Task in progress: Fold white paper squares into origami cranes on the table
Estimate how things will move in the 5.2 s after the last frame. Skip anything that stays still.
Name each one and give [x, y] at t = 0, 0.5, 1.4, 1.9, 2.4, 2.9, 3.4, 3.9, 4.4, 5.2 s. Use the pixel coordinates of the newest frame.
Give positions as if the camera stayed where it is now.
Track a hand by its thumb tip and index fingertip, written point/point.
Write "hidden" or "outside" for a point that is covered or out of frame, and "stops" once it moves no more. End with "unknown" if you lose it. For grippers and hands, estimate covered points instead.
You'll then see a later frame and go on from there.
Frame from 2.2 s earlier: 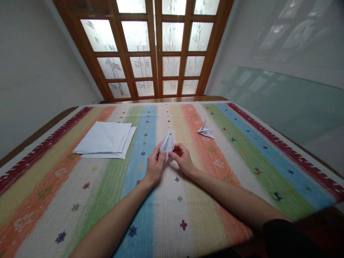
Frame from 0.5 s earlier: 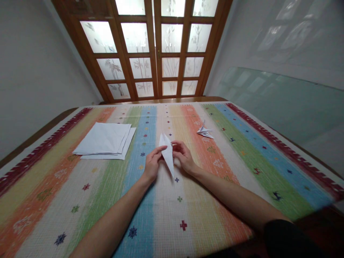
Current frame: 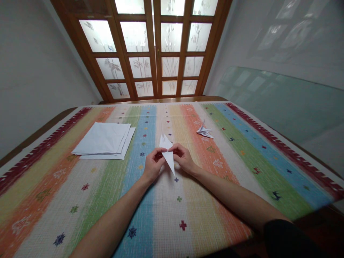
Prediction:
left hand: [167, 157]/[166, 151] [168, 153]/[165, 157] [166, 152]/[162, 147] [166, 152]/[164, 152] [168, 155]/[165, 156] [173, 160]/[166, 154] [171, 157]/[165, 153] [166, 154]/[164, 153] [166, 153]/[163, 150] [172, 156]/[165, 159]

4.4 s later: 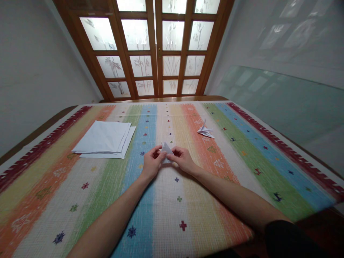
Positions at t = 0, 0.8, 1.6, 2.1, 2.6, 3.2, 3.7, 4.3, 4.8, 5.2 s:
white origami crane: [166, 150] [166, 152] [166, 153] [165, 154] [167, 150] [165, 152] [166, 152] [163, 146] [163, 144] [159, 148]
left hand: [167, 153]/[164, 149] [172, 155]/[165, 159] [167, 154]/[163, 153] [165, 157]/[164, 160] [167, 153]/[161, 155] [164, 154]/[165, 160] [165, 153]/[163, 163] [147, 141]/[147, 145] [147, 141]/[147, 145] [154, 148]/[148, 141]
right hand: [166, 156]/[169, 157] [170, 157]/[171, 157] [165, 162]/[172, 159] [167, 156]/[172, 156] [172, 151]/[172, 154] [168, 155]/[170, 157] [169, 158]/[172, 161] [179, 146]/[179, 149] [179, 145]/[181, 147] [170, 151]/[168, 153]

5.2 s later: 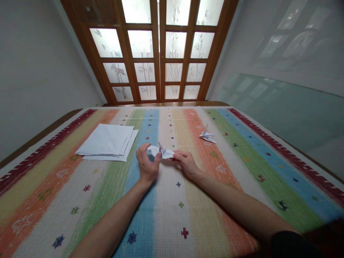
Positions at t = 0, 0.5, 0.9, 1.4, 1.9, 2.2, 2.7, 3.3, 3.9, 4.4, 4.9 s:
white origami crane: [161, 152] [161, 158] [167, 163] [168, 164] [168, 165] [167, 164] [163, 159] [168, 152] [170, 147] [175, 145] [199, 130]
left hand: [157, 152]/[151, 145] [161, 151]/[161, 151] [169, 157]/[169, 157] [170, 158]/[170, 158] [169, 158]/[170, 159] [167, 156]/[167, 158] [157, 150]/[161, 151] [158, 149]/[158, 150] [153, 147]/[153, 145] [154, 147]/[153, 146] [156, 149]/[154, 148]
right hand: [172, 156]/[170, 157] [168, 166]/[169, 172] [175, 155]/[169, 150] [174, 156]/[171, 158] [173, 157]/[171, 160] [172, 157]/[172, 152] [163, 170]/[164, 169] [177, 150]/[177, 147] [181, 146]/[183, 141] [186, 142]/[188, 140] [201, 138]/[204, 136]

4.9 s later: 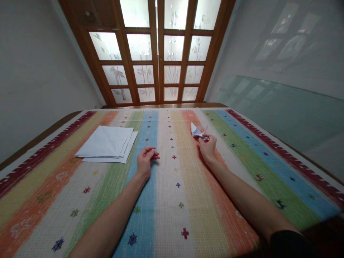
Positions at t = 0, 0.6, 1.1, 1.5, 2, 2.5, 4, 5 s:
white paper square: [106, 141] [106, 141] [106, 141] [106, 142] [105, 143] [107, 140] [172, 153] [172, 157]
left hand: [155, 150]/[154, 149] [143, 144]/[142, 141] [124, 152]/[115, 146] [122, 151]/[114, 147] [121, 151]/[113, 149] [110, 150]/[113, 149] [154, 158]/[152, 164] [164, 164]/[162, 150]
right hand: [200, 139]/[202, 137] [199, 141]/[201, 138] [197, 140]/[199, 138] [197, 141]/[198, 139] [195, 141]/[195, 140] [190, 143]/[191, 141] [185, 156]/[185, 155] [185, 153]/[182, 140]

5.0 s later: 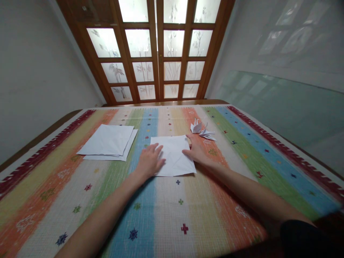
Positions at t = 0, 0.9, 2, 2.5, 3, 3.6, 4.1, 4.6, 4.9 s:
white paper square: [171, 155] [167, 158] [162, 153] [162, 152] [164, 152] [162, 150] stops
left hand: [164, 161]/[162, 148] [152, 170]/[159, 168] [160, 180]/[160, 162] [168, 167]/[165, 163] [167, 168]/[166, 166] [167, 155]/[163, 162] [167, 156]/[161, 158] [172, 163]/[172, 158] [171, 159]/[175, 156]
right hand: [185, 150]/[182, 137] [184, 161]/[179, 161] [182, 160]/[176, 154] [180, 159]/[182, 161] [178, 165]/[177, 167] [182, 155]/[181, 154] [181, 155]/[181, 155] [190, 157]/[190, 153] [190, 155]/[189, 149]

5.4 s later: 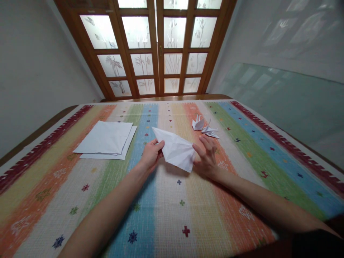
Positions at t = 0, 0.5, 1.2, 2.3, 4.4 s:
white paper square: [175, 150] [173, 162] [171, 157] [170, 157] [170, 145]
left hand: [166, 141]/[165, 141] [160, 156]/[165, 153] [168, 163]/[165, 167] [170, 166]/[174, 164] [178, 161]/[162, 132]
right hand: [190, 155]/[186, 147] [186, 169]/[178, 166] [186, 158]/[190, 163] [194, 158]/[193, 153] [166, 155]/[166, 151]

